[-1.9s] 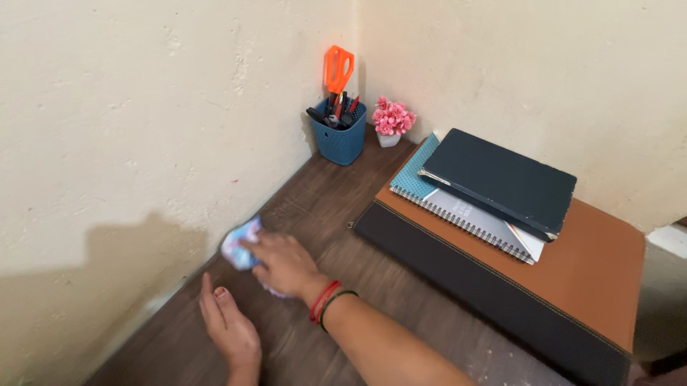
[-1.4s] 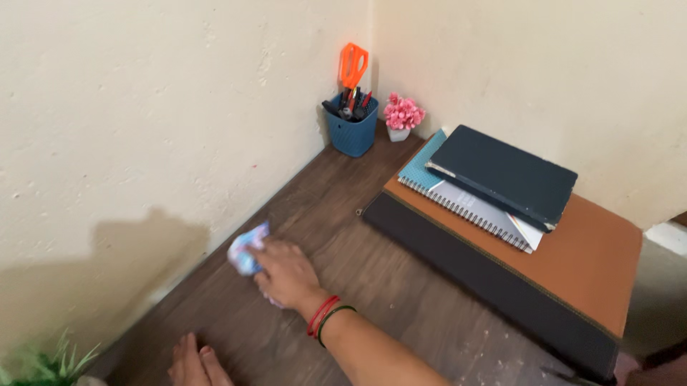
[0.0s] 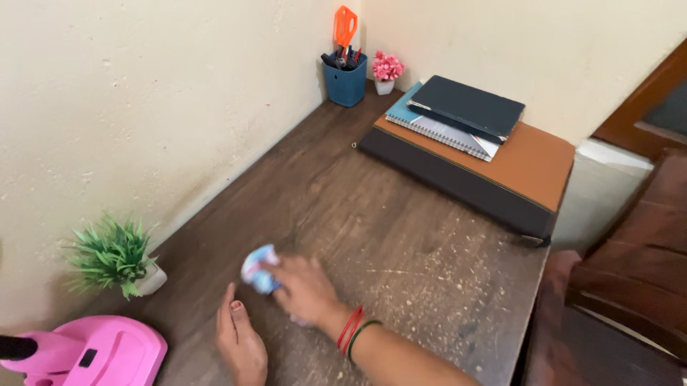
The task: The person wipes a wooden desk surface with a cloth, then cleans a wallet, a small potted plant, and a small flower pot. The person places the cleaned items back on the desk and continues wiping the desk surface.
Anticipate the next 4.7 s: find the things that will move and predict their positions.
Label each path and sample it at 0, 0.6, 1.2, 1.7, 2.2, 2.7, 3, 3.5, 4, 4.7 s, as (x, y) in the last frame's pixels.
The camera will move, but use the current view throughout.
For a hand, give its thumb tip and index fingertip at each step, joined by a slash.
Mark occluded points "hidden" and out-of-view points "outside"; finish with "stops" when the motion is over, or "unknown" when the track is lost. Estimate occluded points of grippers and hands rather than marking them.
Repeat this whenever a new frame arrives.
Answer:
blue, pink and white cloth: (263, 270) (301, 267) (326, 303) (402, 283) (452, 296) outside (403, 369) outside outside outside
left hand: (236, 304)/(232, 288) (245, 304)/(240, 287) (284, 342)/(273, 322) (321, 372)/(304, 350) outside/(340, 360) outside/(337, 364) outside outside outside outside
right hand: (280, 292)/(261, 267) (315, 291)/(299, 262) (342, 326)/(324, 299) (411, 308)/(400, 278) (459, 314)/(451, 286) outside/(389, 374) outside/(406, 361) outside outside outside

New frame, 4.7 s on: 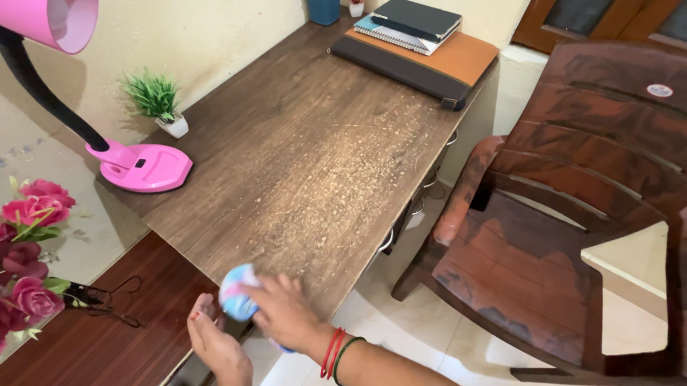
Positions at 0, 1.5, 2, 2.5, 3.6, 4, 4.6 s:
blue, pink and white cloth: (240, 294) (239, 164) (167, 243) (166, 210) (311, 112) (250, 88) (211, 128)
left hand: (196, 315)/(205, 297) (177, 214)/(179, 208) (117, 261)/(134, 247) (106, 263)/(134, 249) (228, 162)/(225, 155) (235, 160)/(224, 152) (226, 157)/(219, 149)
right hand: (259, 313)/(240, 289) (245, 186)/(237, 156) (183, 247)/(163, 242) (172, 225)/(165, 205) (300, 129)/(312, 105) (246, 102)/(251, 86) (224, 135)/(210, 127)

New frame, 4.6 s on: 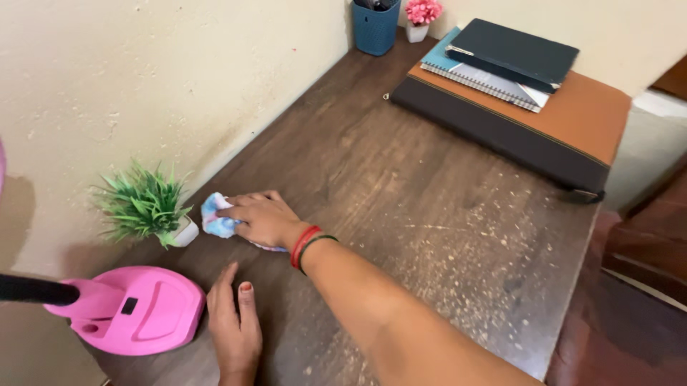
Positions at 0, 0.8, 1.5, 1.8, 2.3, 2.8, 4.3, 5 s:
blue, pink and white cloth: (220, 216) (232, 308) outside (292, 341) outside (186, 364) (213, 371) outside
left hand: (245, 286)/(234, 267) outside/(175, 366) outside/(152, 385) outside/(161, 383) outside/(148, 363) (181, 321)/(162, 296) (184, 376)/(182, 349) outside
right hand: (238, 226)/(218, 213) (251, 331)/(228, 304) outside (297, 365)/(290, 332) outside/(213, 356) (185, 374)/(172, 315) outside/(217, 370) outside

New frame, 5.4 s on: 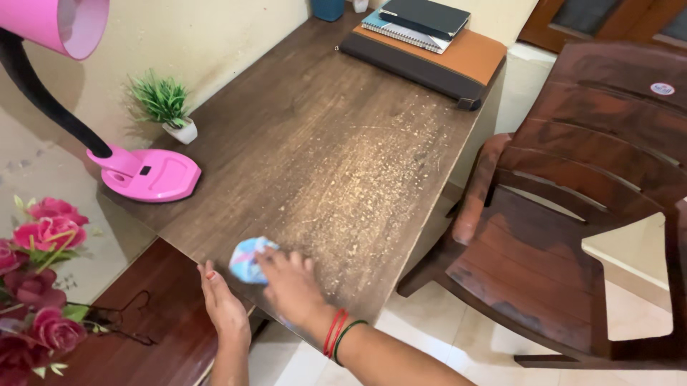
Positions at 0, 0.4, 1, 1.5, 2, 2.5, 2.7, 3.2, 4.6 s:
blue, pink and white cloth: (253, 261) (285, 259) (300, 304) (388, 231) (356, 233) (322, 225) (357, 212) (320, 211) (388, 151)
left hand: (210, 272)/(206, 262) (230, 287)/(226, 274) (270, 283)/(267, 267) (321, 283)/(311, 259) (298, 236)/(289, 217) (295, 234)/(289, 208) (294, 233)/(289, 208) (293, 221)/(288, 199) (342, 173)/(335, 156)
right hand: (271, 292)/(260, 255) (302, 286)/(291, 251) (314, 324)/(300, 301) (397, 255)/(392, 226) (359, 271)/(345, 241) (323, 255)/(309, 227) (354, 240)/(346, 213) (316, 241)/(306, 215) (380, 181)/(378, 153)

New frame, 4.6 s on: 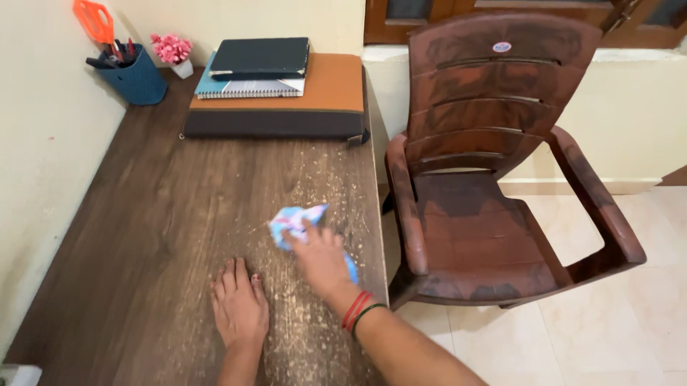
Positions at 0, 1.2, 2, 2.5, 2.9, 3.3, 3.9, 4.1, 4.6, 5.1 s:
blue, pink and white cloth: (294, 225) (303, 158) (352, 154) (352, 207) (317, 279) (316, 341) outside outside outside outside
left hand: (256, 276)/(237, 258) (282, 197)/(269, 179) (278, 201)/(272, 188) (294, 257)/(283, 235) (304, 309)/(292, 282) (304, 367)/(288, 336) outside outside outside outside
right hand: (303, 262)/(285, 234) (309, 184)/(295, 163) (351, 180)/(348, 155) (352, 239)/(345, 212) (329, 322)/(311, 292) (329, 382)/(308, 355) outside outside outside outside

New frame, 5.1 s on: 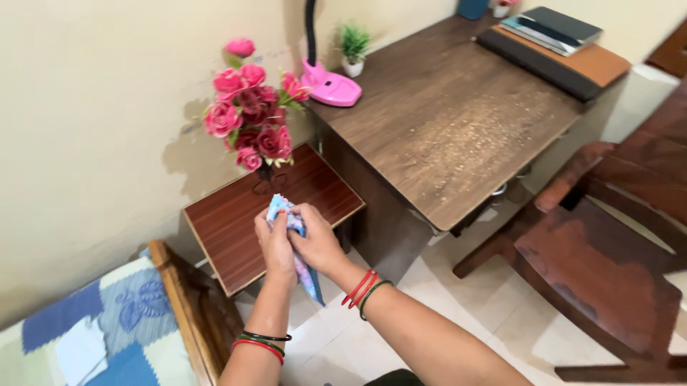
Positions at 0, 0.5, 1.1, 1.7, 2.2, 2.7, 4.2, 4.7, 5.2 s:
blue, pink and white cloth: (288, 220) (205, 288) outside outside outside outside (340, 228) (384, 224) (434, 220)
dark blue wallet: hidden outside outside outside outside outside (337, 266) (364, 206) (381, 193)
left hand: (281, 215)/(276, 208) (172, 286)/(168, 265) outside outside outside outside (335, 278)/(324, 267) (356, 226)/(350, 220) (370, 209)/(364, 205)
right hand: (287, 232)/(290, 212) (197, 295)/(185, 275) outside outside outside outside (360, 258)/(344, 223) (395, 259)/(387, 215) (439, 242)/(440, 215)

